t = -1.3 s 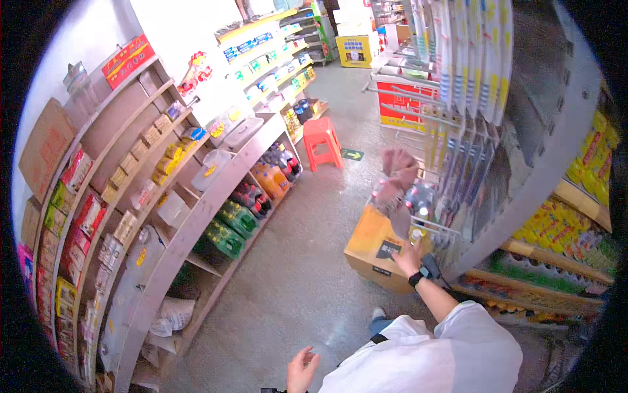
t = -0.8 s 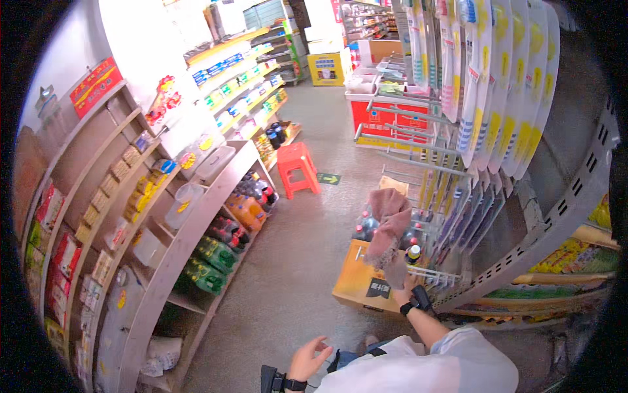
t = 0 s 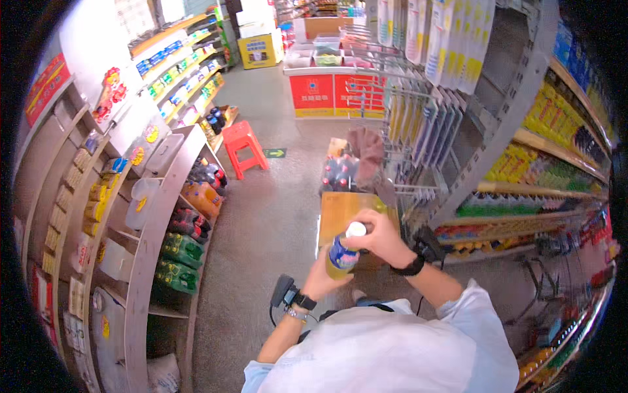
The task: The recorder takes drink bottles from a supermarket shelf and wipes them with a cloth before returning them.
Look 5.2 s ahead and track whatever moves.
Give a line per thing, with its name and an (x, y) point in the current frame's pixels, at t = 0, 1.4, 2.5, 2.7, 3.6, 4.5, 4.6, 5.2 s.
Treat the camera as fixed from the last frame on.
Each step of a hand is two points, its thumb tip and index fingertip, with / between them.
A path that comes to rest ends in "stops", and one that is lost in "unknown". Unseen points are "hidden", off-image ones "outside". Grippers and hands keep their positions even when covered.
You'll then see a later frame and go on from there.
yellow drink bottle with blue label: (343, 253) (528, 282) (575, 273) (578, 266) (589, 230) (586, 203) (584, 200) (582, 196)
left hand: (353, 277)/(339, 244) (509, 305)/(513, 275) (565, 284)/(566, 274) (570, 275)/(571, 268) (582, 239)/(581, 231) (580, 214)/(578, 205) (580, 212)/(577, 202) (578, 208)/(573, 198)

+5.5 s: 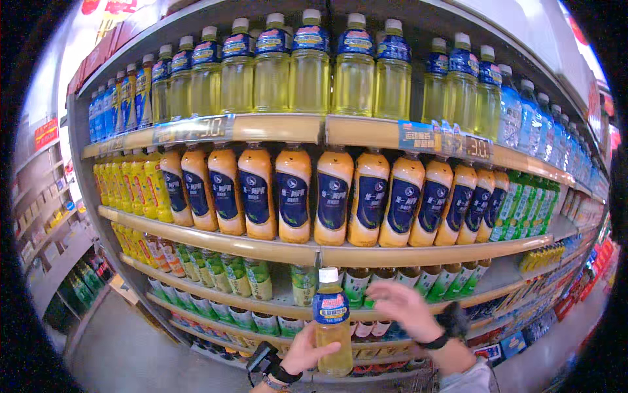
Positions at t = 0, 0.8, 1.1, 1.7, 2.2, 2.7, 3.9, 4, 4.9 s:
yellow drink bottle with blue label: (332, 322) (289, 331) (280, 333) (287, 336) (291, 338) (293, 342) (303, 347) (306, 346) (312, 327)
left hand: (339, 345)/(331, 321) (295, 353)/(286, 331) (288, 352)/(279, 335) (290, 354)/(283, 340) (294, 357)/(289, 343) (295, 360)/(289, 347) (307, 364)/(302, 352) (309, 363)/(303, 351) (312, 348)/(309, 332)
right hand: (375, 305)/(371, 290) (372, 48)/(369, 52) (342, 70)/(357, 73) (348, 81)/(361, 74) (349, 87)/(363, 79) (364, 77)/(372, 73) (387, 62)/(385, 79) (395, 61)/(388, 79) (409, 48)/(379, 57)

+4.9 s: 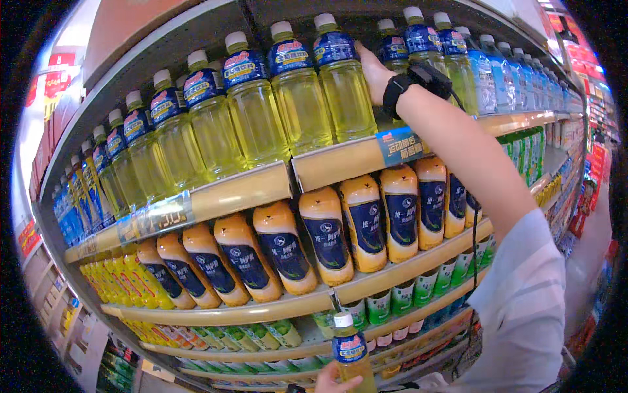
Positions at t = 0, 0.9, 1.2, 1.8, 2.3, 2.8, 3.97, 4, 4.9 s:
yellow drink bottle with blue label: (352, 357) (346, 354) (346, 354) (346, 359) (350, 363) (355, 352) (387, 39) (387, 40) (380, 61)
yellow drink bottle with blue label: (342, 79) (342, 79) (342, 79) (342, 79) (338, 74) (336, 76) hidden hidden (334, 66)
left hand: (361, 376)/(352, 362) (350, 372)/(343, 359) (350, 374)/(345, 359) (349, 374)/(341, 365) (357, 379)/(348, 368) (369, 379)/(350, 356) (391, 73)/(377, 46) (386, 73)/(372, 45) (389, 97)/(373, 78)
right hand: (357, 39)/(327, 60) (355, 40)/(325, 68) (355, 38)/(324, 67) (364, 24)/(340, 36) (319, 95)/(344, 85) (336, 45)/(361, 51) (393, 56)/(407, 43) (394, 55)/(409, 40) (374, 72)/(393, 75)

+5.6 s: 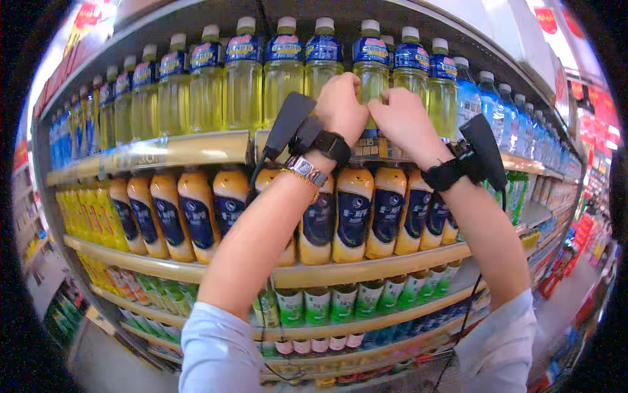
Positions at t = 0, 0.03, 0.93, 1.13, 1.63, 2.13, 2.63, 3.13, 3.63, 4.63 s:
yellow drink bottle with blue label: (371, 72) (371, 71) (368, 71) (367, 70) (367, 71) (359, 69) (356, 70) (338, 68) (340, 72) (356, 87)
left hand: (360, 97)/(356, 83) (360, 95)/(356, 82) (361, 104)/(363, 97) (361, 108)/(362, 96) (365, 108)/(361, 103) (354, 104)/(355, 89) (353, 109)/(349, 91) (346, 107)/(344, 93) (345, 113)/(337, 104) (364, 217)/(359, 203)
right hand: (372, 101)/(384, 109) (373, 102)/(384, 111) (364, 94)/(379, 109) (364, 96)/(380, 111) (372, 100)/(374, 111) (359, 112)/(362, 114) (342, 104)/(346, 105) (329, 109)/(329, 105) (324, 112)/(329, 111) (387, 206)/(368, 185)

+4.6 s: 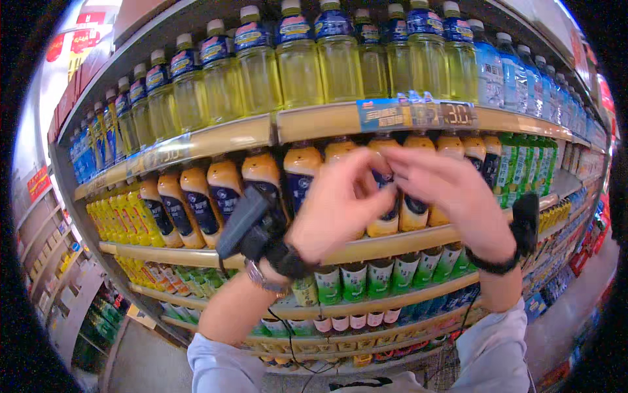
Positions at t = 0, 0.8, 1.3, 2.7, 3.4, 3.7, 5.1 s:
yellow drink bottle with blue label: hidden hidden hidden hidden (134, 290) (134, 290) (98, 312)
left hand: (390, 191)/(384, 176) outside outside (120, 378)/(122, 377) (116, 326)/(119, 327) (131, 315)/(132, 314) (115, 330)/(119, 319)
right hand: (412, 177)/(392, 156) outside outside (131, 354)/(138, 355) (129, 318)/(136, 320) (122, 311)/(129, 314) (128, 350)/(138, 353)

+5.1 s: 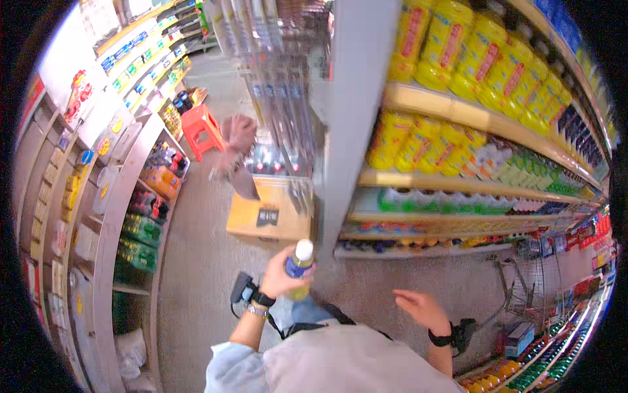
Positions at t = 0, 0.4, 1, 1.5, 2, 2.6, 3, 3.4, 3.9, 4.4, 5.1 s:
yellow drink bottle with blue label: (299, 269) (461, 317) (545, 284) (565, 262) (589, 223) hidden hidden hidden hidden hidden hidden
left hand: (310, 279)/(301, 250) (450, 319)/(448, 272) (525, 295)/(530, 260) (550, 273)/(557, 248) (577, 236)/(580, 212) unknown
right hand: (397, 301)/(396, 293) (454, 344)/(452, 337) (489, 341)/(485, 338) (537, 278)/(535, 269) (578, 234)/(578, 226) unknown

